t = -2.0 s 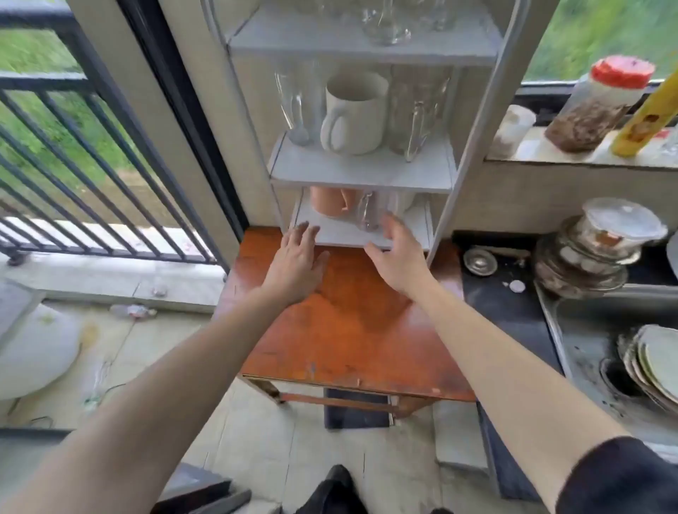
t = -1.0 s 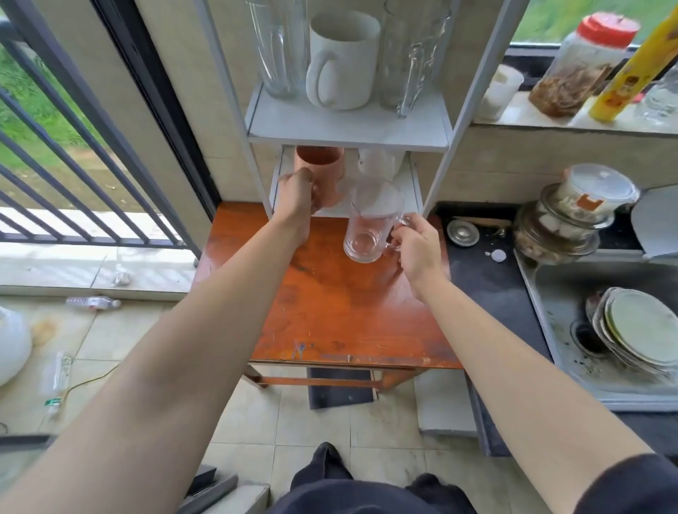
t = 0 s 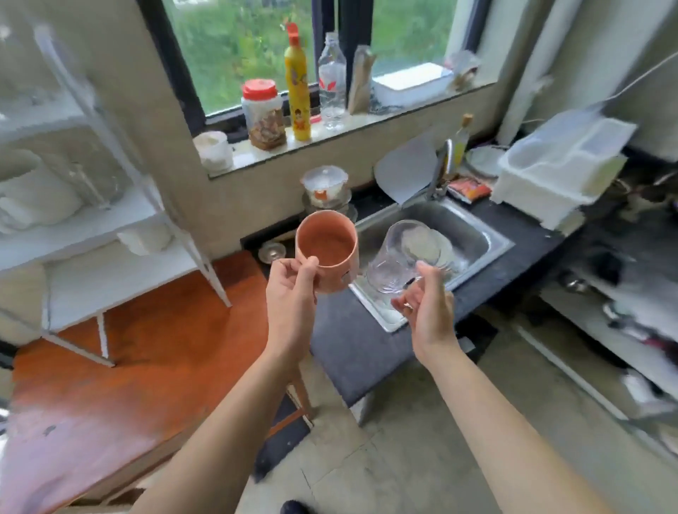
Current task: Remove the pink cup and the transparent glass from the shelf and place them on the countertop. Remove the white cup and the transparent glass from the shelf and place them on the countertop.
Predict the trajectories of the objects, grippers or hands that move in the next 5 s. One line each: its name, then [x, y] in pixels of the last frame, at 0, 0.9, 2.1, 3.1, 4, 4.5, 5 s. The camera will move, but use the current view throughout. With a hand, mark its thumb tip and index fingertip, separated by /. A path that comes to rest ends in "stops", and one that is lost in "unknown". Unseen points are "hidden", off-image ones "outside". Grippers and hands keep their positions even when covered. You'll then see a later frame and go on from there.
pink ceramic mug: [327, 250] outside outside outside outside hidden hidden
smooth flared glass mug: [400, 258] outside outside outside hidden hidden hidden
left hand: [310, 257]/[306, 270] outside outside outside outside outside outside
right hand: [415, 264]/[420, 298] outside outside outside outside outside outside

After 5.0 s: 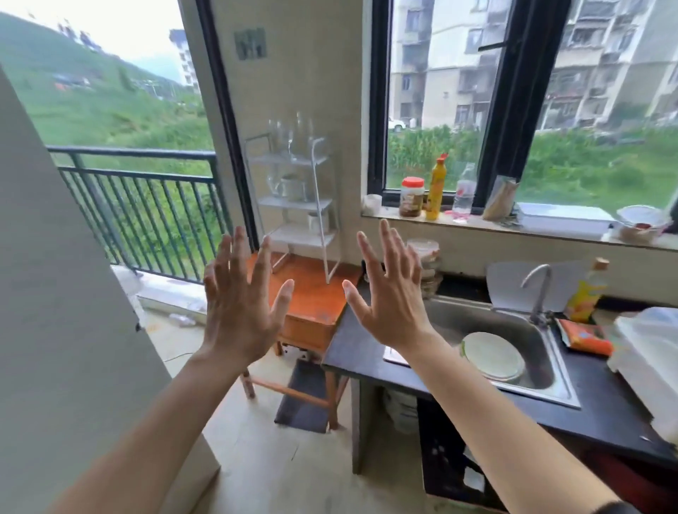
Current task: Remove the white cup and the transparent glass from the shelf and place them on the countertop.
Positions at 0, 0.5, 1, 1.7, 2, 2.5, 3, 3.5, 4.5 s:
plain white mug: [291, 188] [291, 188] [291, 188] [291, 188] [290, 186] [281, 190] [311, 199] [461, 289] hidden
grid-patterned glass mug: hidden hidden [308, 184] [308, 184] [305, 184] [299, 189] [333, 213] [518, 344] hidden
left hand: [287, 283]/[263, 239] [286, 203]/[274, 184] [275, 199]/[264, 186] [283, 188]/[280, 183] [284, 189]/[283, 185] [273, 191]/[273, 193] [298, 204]/[298, 204] [433, 287]/[435, 292] unknown
right hand: [346, 282]/[363, 233] [321, 207]/[334, 179] [299, 205]/[305, 187] [301, 181]/[301, 192] [303, 184]/[296, 192] [299, 191]/[294, 199] [333, 220]/[324, 229] [509, 361]/[477, 371] unknown

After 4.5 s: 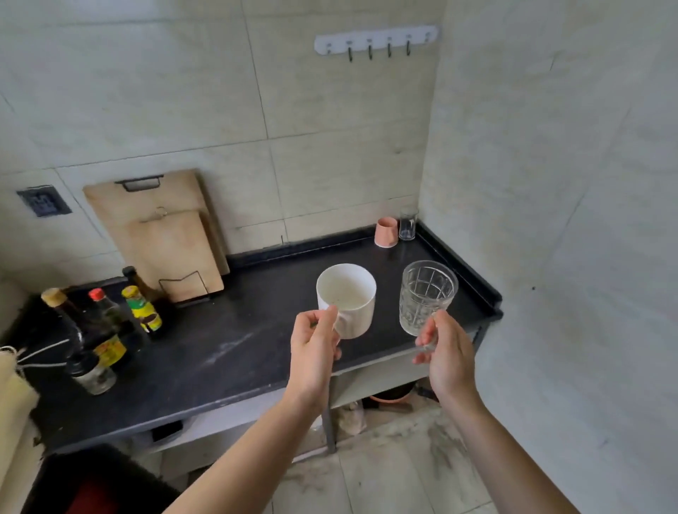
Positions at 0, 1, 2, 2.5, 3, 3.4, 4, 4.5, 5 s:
plain white mug: [346, 300] [341, 232] [344, 238] [345, 237] [345, 237] hidden hidden hidden hidden
grid-patterned glass mug: [426, 298] [384, 216] [363, 231] [364, 230] [364, 230] hidden hidden hidden hidden
left hand: [332, 307]/[332, 319] [335, 237]/[332, 245] [344, 241]/[340, 248] [336, 212]/[325, 215] [260, 223]/[230, 219] [60, 401]/outside unknown
right hand: [438, 323]/[426, 340] [392, 215]/[387, 224] [369, 232]/[366, 237] [363, 210]/[361, 209] [281, 202]/[273, 190] [101, 324]/[71, 274] unknown

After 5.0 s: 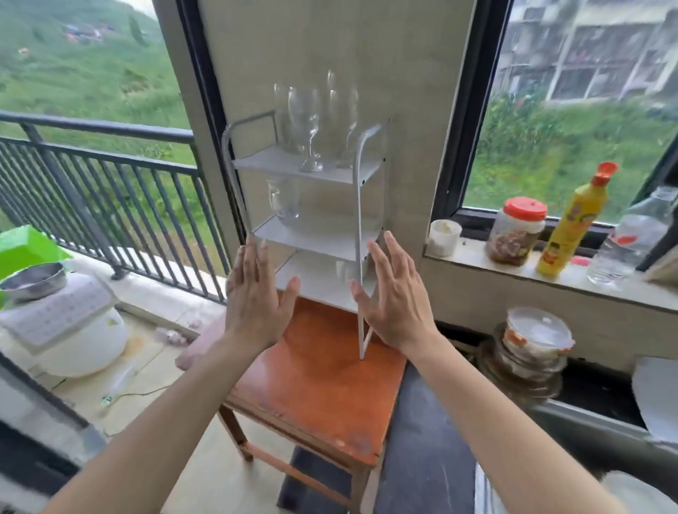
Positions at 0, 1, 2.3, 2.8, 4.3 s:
ribbed glass mug: [284, 199] [284, 199] [249, 268] [356, 386] hidden
white mug with printed picture: [349, 270] [338, 273] [313, 327] [469, 487] hidden
left hand: [295, 278]/[261, 242] [279, 252]/[280, 233] [240, 270]/[232, 289] [341, 402]/[336, 431] unknown
right hand: [355, 283]/[373, 243] [327, 275]/[340, 273] [309, 341]/[302, 348] outside unknown

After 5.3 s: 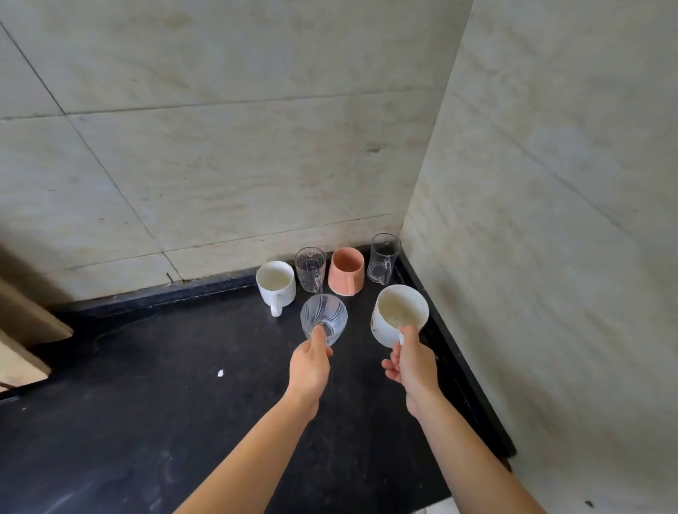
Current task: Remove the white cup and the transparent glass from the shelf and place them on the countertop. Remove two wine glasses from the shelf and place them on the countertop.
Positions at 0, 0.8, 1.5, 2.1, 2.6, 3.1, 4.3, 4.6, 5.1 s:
ribbed glass mug: [323, 318] [363, 298] [364, 308] stops
white mug with printed picture: [399, 315] [400, 295] [399, 301] stops
left hand: [316, 326]/[329, 350] [362, 303]/[376, 319] [302, 260]/[295, 250] unknown
right hand: [404, 328]/[391, 348] [403, 303]/[395, 318] [386, 249]/[397, 240] outside unknown

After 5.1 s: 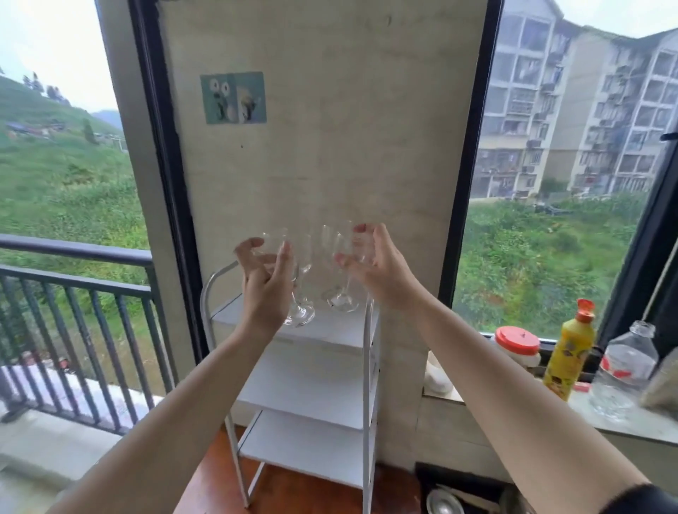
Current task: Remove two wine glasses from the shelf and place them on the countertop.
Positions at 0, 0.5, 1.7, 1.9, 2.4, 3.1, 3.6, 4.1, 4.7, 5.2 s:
clear stemmed wine glass: [288, 271] [388, 258] hidden hidden hidden hidden hidden hidden hidden hidden
clear stemmed wine glass: [352, 263] [549, 270] hidden hidden hidden hidden hidden hidden hidden hidden
left hand: [287, 242]/[266, 244] [446, 228]/[387, 207] unknown
right hand: [333, 256]/[351, 231] [531, 266]/[540, 220] unknown

